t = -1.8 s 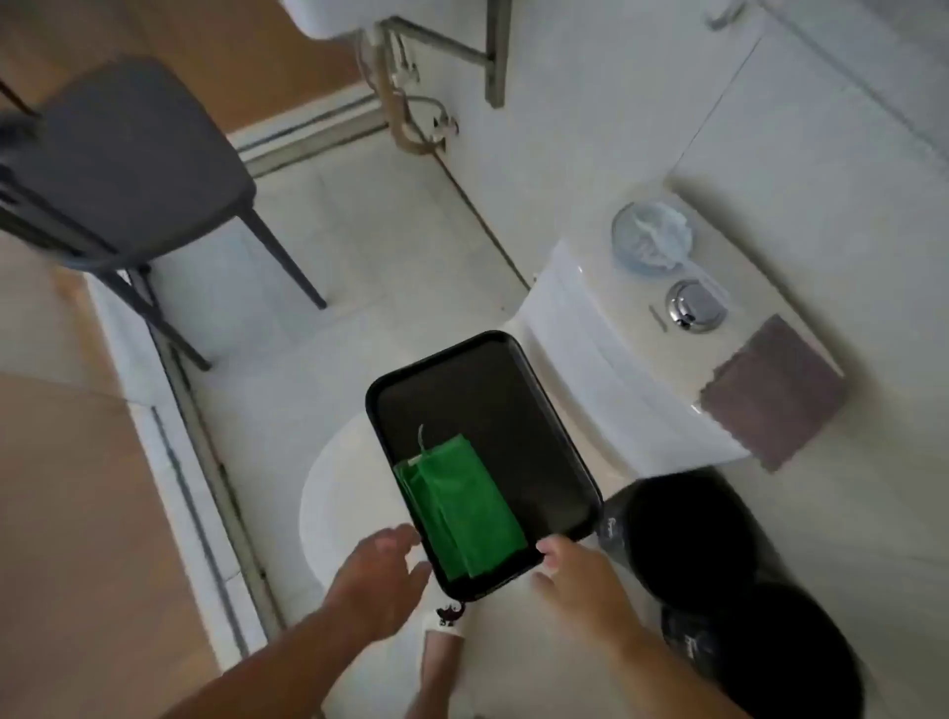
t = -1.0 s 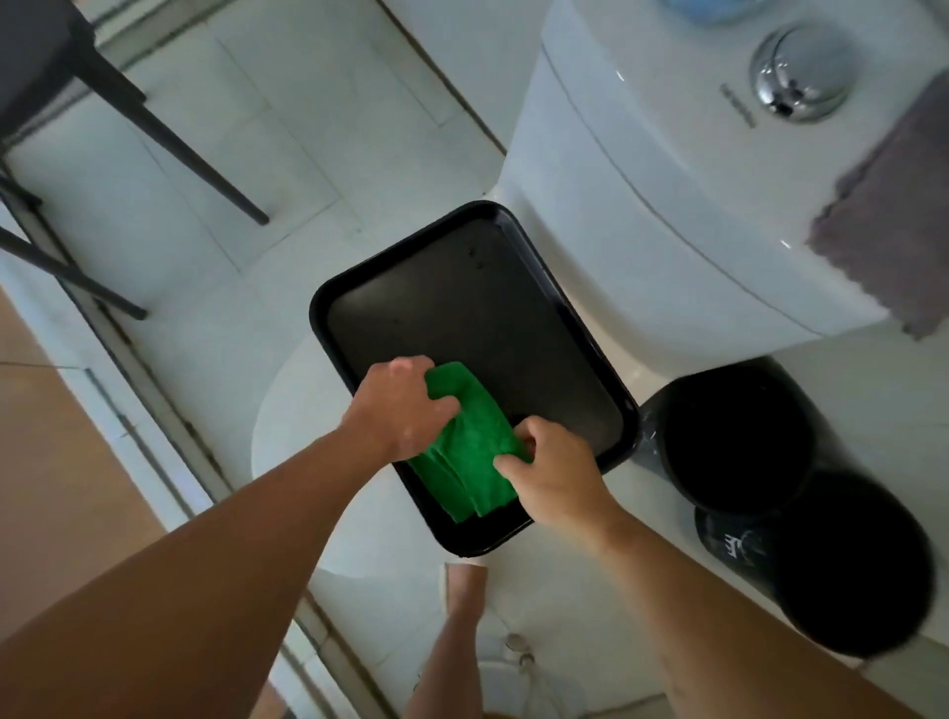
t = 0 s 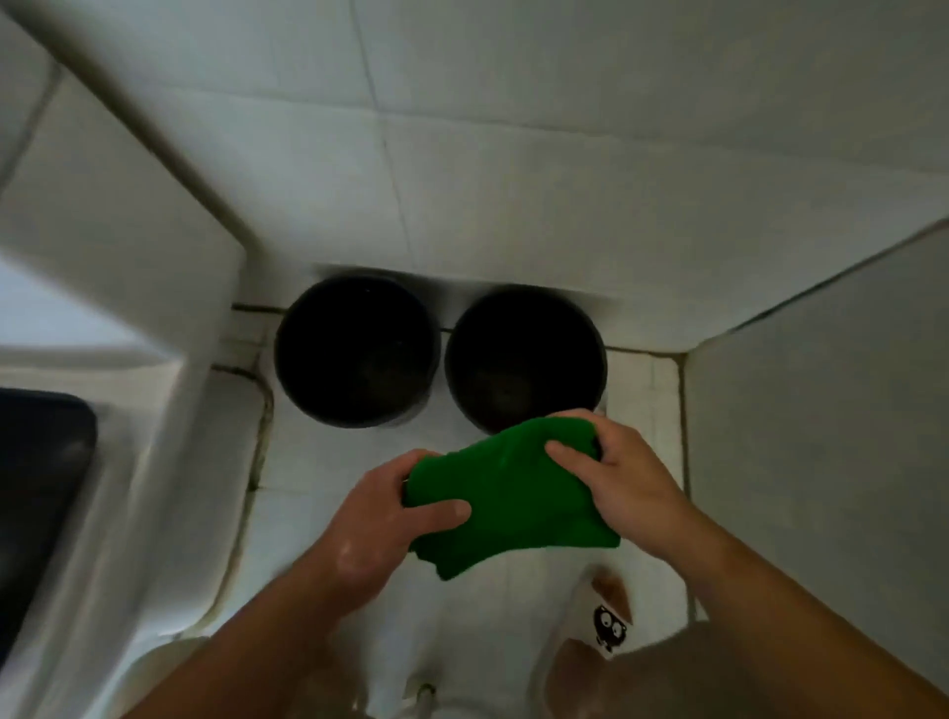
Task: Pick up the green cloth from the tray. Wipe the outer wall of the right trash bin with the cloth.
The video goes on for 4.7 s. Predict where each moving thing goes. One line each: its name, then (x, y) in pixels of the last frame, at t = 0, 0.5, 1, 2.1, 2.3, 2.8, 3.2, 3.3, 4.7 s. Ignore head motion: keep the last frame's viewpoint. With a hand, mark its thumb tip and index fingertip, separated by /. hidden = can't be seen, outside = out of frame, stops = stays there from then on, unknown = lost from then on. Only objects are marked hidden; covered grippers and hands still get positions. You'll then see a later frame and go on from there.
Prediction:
green cloth: (509, 495) (545, 575) (577, 643) (629, 466) (630, 471) (650, 484) (598, 449) (586, 436) (526, 387)
black trash bin with deer print: (526, 360) (526, 360) (526, 360) (519, 368) (516, 368) (563, 418) (532, 429) (526, 426) (523, 427)
left hand: (474, 514)/(459, 484) (542, 543)/(548, 531) (568, 590)/(584, 568) (601, 430)/(578, 409) (588, 421)/(571, 420) (542, 416)/(559, 418) (475, 413)/(497, 417) (468, 409)/(489, 419) (458, 402)/(449, 375)
right hand: (548, 440)/(536, 428) (537, 504)/(531, 488) (624, 554)/(625, 547) (627, 461)/(645, 429) (624, 463)/(638, 437) (647, 463)/(667, 426) (597, 435)/(593, 405) (587, 424)/(580, 394) (520, 386)/(520, 360)

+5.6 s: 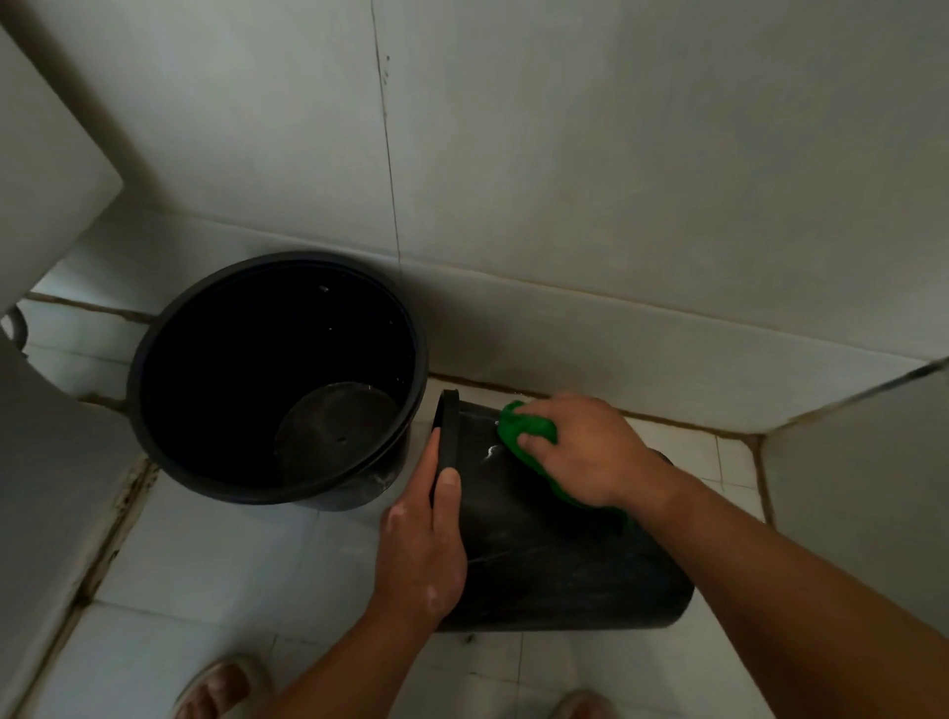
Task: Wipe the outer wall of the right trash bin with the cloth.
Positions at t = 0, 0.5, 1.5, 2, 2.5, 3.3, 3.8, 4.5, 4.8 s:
green cloth: (531, 439) (542, 442) (515, 478) (546, 483) (693, 498) (648, 505) (691, 525) (597, 506) (656, 500)
left hand: (442, 467)/(440, 421) (439, 466)/(436, 422) (437, 462)/(437, 421) (440, 463)/(435, 422) (442, 457)/(440, 417) (447, 452)/(443, 410) (452, 425)/(458, 405) (434, 457)/(436, 415) (439, 453)/(436, 410)
right hand: (517, 429)/(509, 402) (529, 435)/(523, 397) (502, 505)/(509, 451) (526, 497)/(547, 448) (687, 484)/(695, 479) (629, 512)/(653, 476) (689, 496)/(697, 480) (582, 527)/(578, 475) (644, 497)/(645, 450)

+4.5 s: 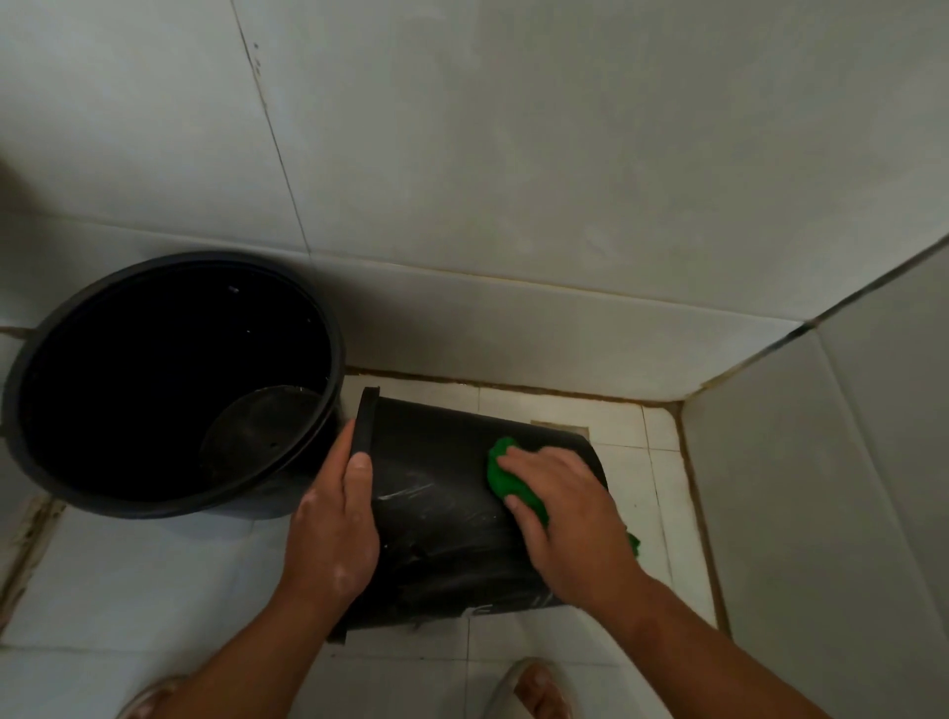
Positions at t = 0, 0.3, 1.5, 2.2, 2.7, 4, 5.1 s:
green cloth: (519, 480) (575, 468) (422, 487) (411, 499) (436, 477) (587, 479) (449, 526)
black trash bin with deer print: (477, 513) (478, 509) (471, 508) (472, 501) (475, 500) (473, 488) (484, 506)
left hand: (354, 449)/(356, 408) (359, 445)/(356, 404) (350, 444)/(353, 408) (353, 431)/(353, 399) (354, 427)/(358, 395) (360, 456)/(357, 407) (362, 439)/(372, 401)
right hand: (506, 502)/(501, 453) (564, 467)/(563, 423) (405, 498)/(366, 456) (407, 517)/(372, 468) (436, 503)/(428, 446) (580, 429)/(580, 411) (412, 548)/(370, 514)

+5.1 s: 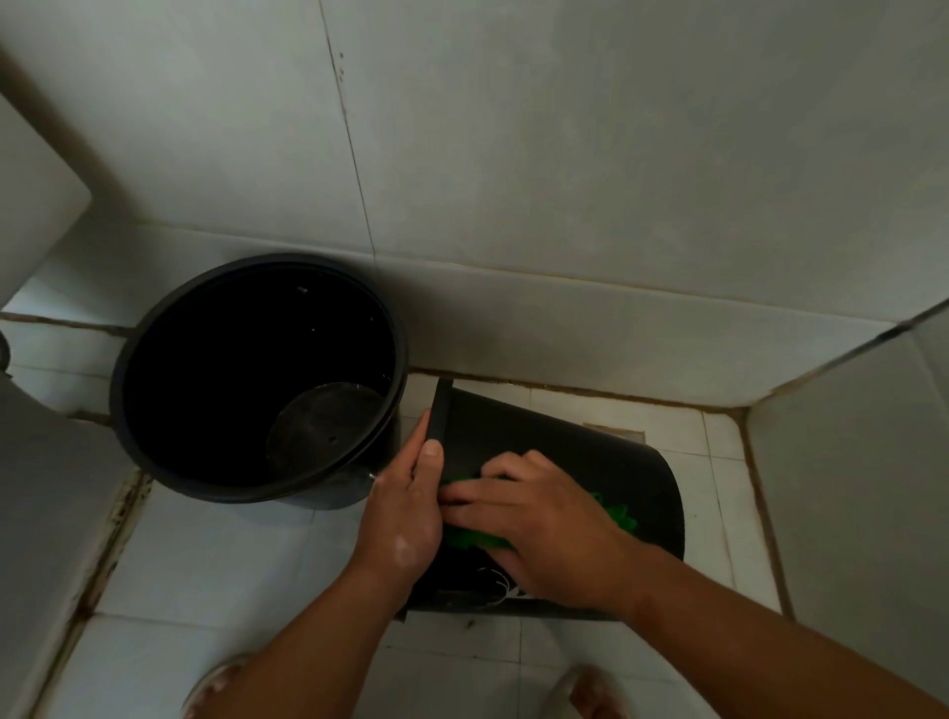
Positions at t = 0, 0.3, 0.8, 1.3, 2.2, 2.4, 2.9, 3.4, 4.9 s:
green cloth: (512, 526) (472, 455) (581, 497) (471, 508) (674, 504) (642, 473) (657, 490) (615, 480) (470, 487)
right hand: (474, 546)/(434, 510) (462, 470)/(444, 422) (571, 513)/(570, 464) (456, 515)/(447, 467) (651, 466)/(638, 431) (630, 469)/(635, 438) (645, 454)/(652, 430) (607, 472)/(612, 439) (471, 505)/(443, 460)

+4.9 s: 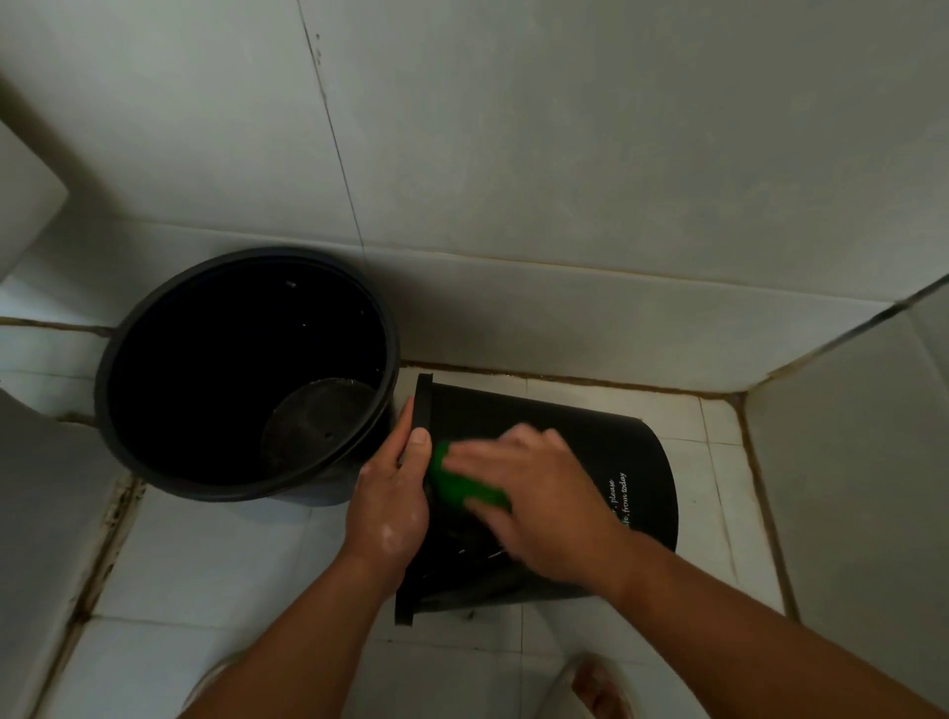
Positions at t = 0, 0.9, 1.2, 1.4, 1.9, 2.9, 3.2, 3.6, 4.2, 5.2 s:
green cloth: (466, 479) (624, 467) (476, 498) (608, 480) (653, 480) (657, 497) (640, 500) (619, 500) (566, 493) (495, 512)
left hand: (417, 425)/(413, 389) (420, 421)/(418, 385) (421, 420)/(419, 386) (424, 412)/(419, 380) (422, 446)/(420, 404) (422, 420)/(428, 388) (424, 422)/(432, 387) (423, 424)/(432, 396) (420, 424)/(428, 394) (419, 417)/(430, 389)
right hand: (466, 497)/(438, 452) (615, 447)/(620, 422) (475, 523)/(465, 469) (597, 478)/(604, 440) (644, 428)/(645, 407) (674, 454)/(632, 426) (602, 486)/(625, 426) (590, 519)/(599, 442) (535, 492)/(541, 420) (467, 534)/(453, 482)

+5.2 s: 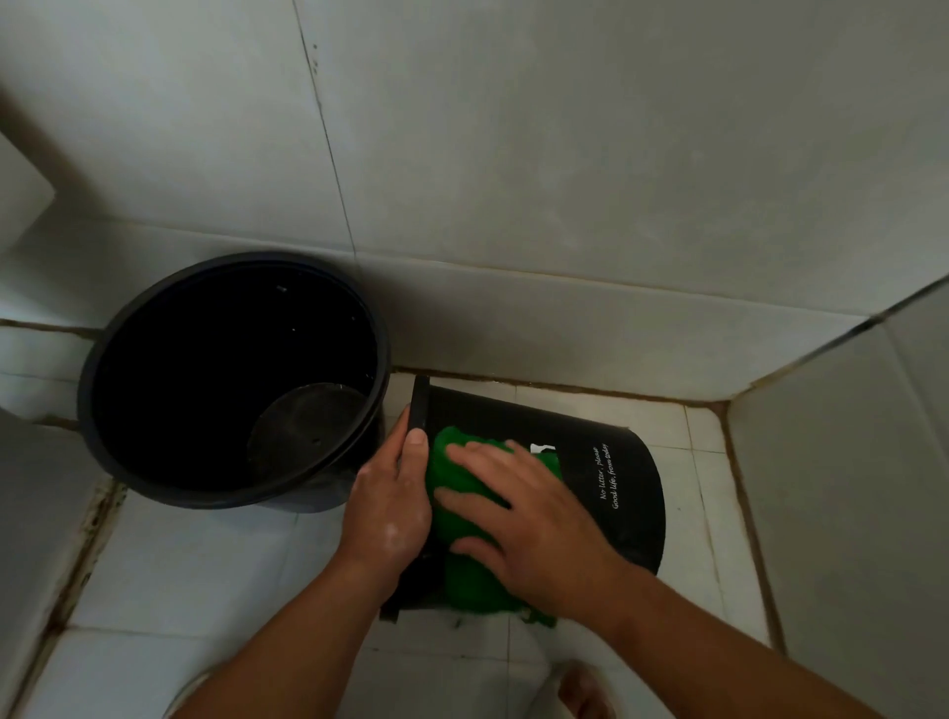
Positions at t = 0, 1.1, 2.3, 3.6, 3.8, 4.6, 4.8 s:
green cloth: (483, 519) (626, 515) (603, 509) (582, 501) (514, 488) (476, 476) (483, 481)
left hand: (409, 424)/(420, 396) (410, 423)/(421, 400) (418, 448)/(429, 412) (408, 437)/(424, 416) (409, 437)/(431, 419) (407, 441)/(443, 437) (408, 436)/(437, 420)
right hand: (455, 541)/(442, 490) (614, 463)/(618, 440) (573, 419)/(599, 431) (559, 448)/(568, 415) (465, 513)/(486, 422) (424, 482)/(450, 426) (442, 423)/(469, 399)

